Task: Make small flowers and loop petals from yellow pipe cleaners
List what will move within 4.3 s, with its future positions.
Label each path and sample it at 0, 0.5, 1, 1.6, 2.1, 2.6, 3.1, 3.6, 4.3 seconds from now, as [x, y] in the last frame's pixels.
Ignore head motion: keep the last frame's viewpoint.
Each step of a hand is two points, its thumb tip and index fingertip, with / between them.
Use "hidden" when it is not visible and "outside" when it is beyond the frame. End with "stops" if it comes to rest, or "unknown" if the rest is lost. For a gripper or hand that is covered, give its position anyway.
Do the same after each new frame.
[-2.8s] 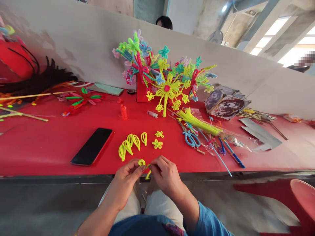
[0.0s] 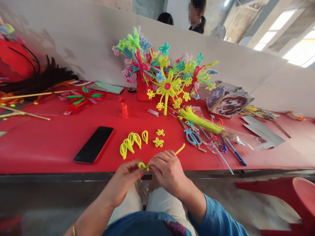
yellow pipe cleaner with petal loops: [146, 167] [143, 166] [143, 171] [144, 171] [144, 175] [143, 171] [145, 171] [144, 172] [139, 164]
left hand: [147, 169]/[146, 171] [148, 166]/[146, 171] [147, 175]/[146, 177] [148, 174]/[147, 176] [148, 177]/[145, 185] [144, 171]/[147, 172] [149, 173]/[146, 178] [147, 173]/[145, 178] [141, 165]/[143, 166]
right hand: [151, 165]/[148, 167] [150, 166]/[147, 167] [150, 169]/[147, 172] [149, 167]/[146, 170] [150, 173]/[147, 176] [148, 167]/[149, 171] [148, 169]/[146, 170] [148, 171]/[145, 172] [145, 164]/[143, 167]

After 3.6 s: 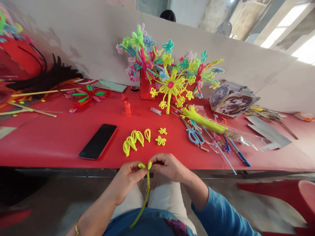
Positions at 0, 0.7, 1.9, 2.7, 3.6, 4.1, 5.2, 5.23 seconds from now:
yellow pipe cleaner with petal loops: [147, 168] [142, 161] [144, 166] [142, 171] [144, 173] [140, 161] [143, 167] [143, 167]
left hand: [150, 169]/[148, 174] [144, 162]/[146, 163] [146, 164]/[144, 169] [147, 169]/[145, 174] [149, 174]/[148, 179] [143, 161]/[143, 162] [145, 166]/[144, 167] [145, 165]/[144, 166]
right hand: [151, 167]/[148, 168] [148, 161]/[145, 164] [153, 168]/[150, 172] [149, 171]/[145, 172] [154, 171]/[152, 174] [144, 158]/[144, 162] [148, 166]/[147, 169] [148, 166]/[147, 169]

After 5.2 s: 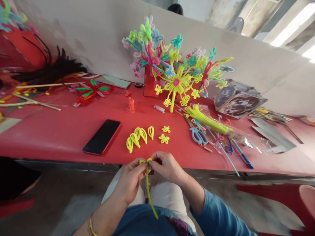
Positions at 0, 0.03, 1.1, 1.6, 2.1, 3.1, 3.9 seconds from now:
yellow pipe cleaner with petal loops: [147, 164] [147, 164] [148, 167] [150, 167] [149, 171] [149, 168] [148, 167]
right hand: [152, 162]/[151, 165] [152, 163]/[151, 165] [158, 169]/[154, 172] [156, 165]/[152, 161] [155, 167]/[153, 168] [153, 170]/[153, 172] [158, 169]/[155, 172]

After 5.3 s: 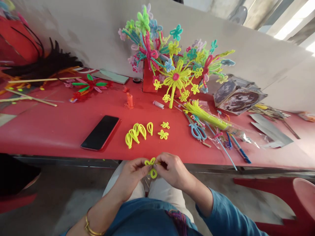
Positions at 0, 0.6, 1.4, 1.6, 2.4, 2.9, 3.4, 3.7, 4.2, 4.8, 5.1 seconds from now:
yellow pipe cleaner with petal loops: [152, 167] [152, 163] [150, 163] [151, 163] [157, 162] [150, 155] [157, 187] [148, 235] outside outside outside
left hand: [153, 168]/[152, 168] [152, 165]/[151, 165] [151, 161]/[150, 164] [153, 161]/[151, 165] [144, 158]/[146, 149] [150, 159]/[153, 157] [158, 196]/[157, 191] outside outside outside outside
right hand: [157, 165]/[156, 168] [154, 161]/[156, 165] [156, 166]/[156, 171] [155, 164]/[157, 170] [162, 160]/[162, 163] [164, 155]/[163, 157] [167, 189]/[162, 192] [165, 235]/outside outside outside outside

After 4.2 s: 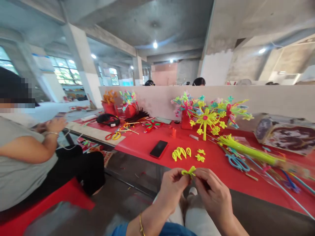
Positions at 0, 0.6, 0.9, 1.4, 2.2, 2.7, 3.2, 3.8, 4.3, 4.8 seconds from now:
yellow pipe cleaner with petal loops: [189, 172] [196, 164] [196, 159] [194, 157] [194, 158] [196, 162] [195, 162] [195, 163] [197, 163] [198, 163]
left hand: [191, 176]/[193, 178] [200, 168]/[200, 171] [197, 163]/[196, 163] [195, 160]/[195, 161] [193, 163]/[194, 159] [192, 165]/[196, 163] [193, 166]/[195, 163] [195, 164]/[196, 163] [196, 166]/[196, 163] [197, 166]/[198, 164]
right hand: [197, 175]/[194, 176] [206, 170]/[197, 167] [205, 164]/[199, 162] [203, 161]/[195, 160] [203, 165]/[197, 163] [203, 166]/[199, 165] [202, 165]/[202, 163] [202, 166]/[199, 167] [199, 167]/[199, 172] [203, 168]/[203, 175]

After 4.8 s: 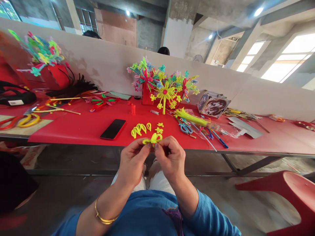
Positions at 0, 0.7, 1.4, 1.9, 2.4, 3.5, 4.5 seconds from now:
yellow pipe cleaner with petal loops: [153, 140] [153, 143] [154, 147] [157, 159] [160, 168] [160, 166] [154, 154]
left hand: [151, 144]/[152, 141] [150, 147]/[152, 144] [153, 152]/[157, 147] [160, 160]/[159, 159] [162, 167]/[161, 168] [156, 165]/[159, 165] [152, 159]/[152, 158]
right hand: [158, 145]/[158, 151] [158, 146]/[159, 152] [160, 147]/[160, 148] [160, 155]/[155, 155] [163, 162]/[158, 165] [158, 164]/[158, 167] [156, 156]/[154, 159]

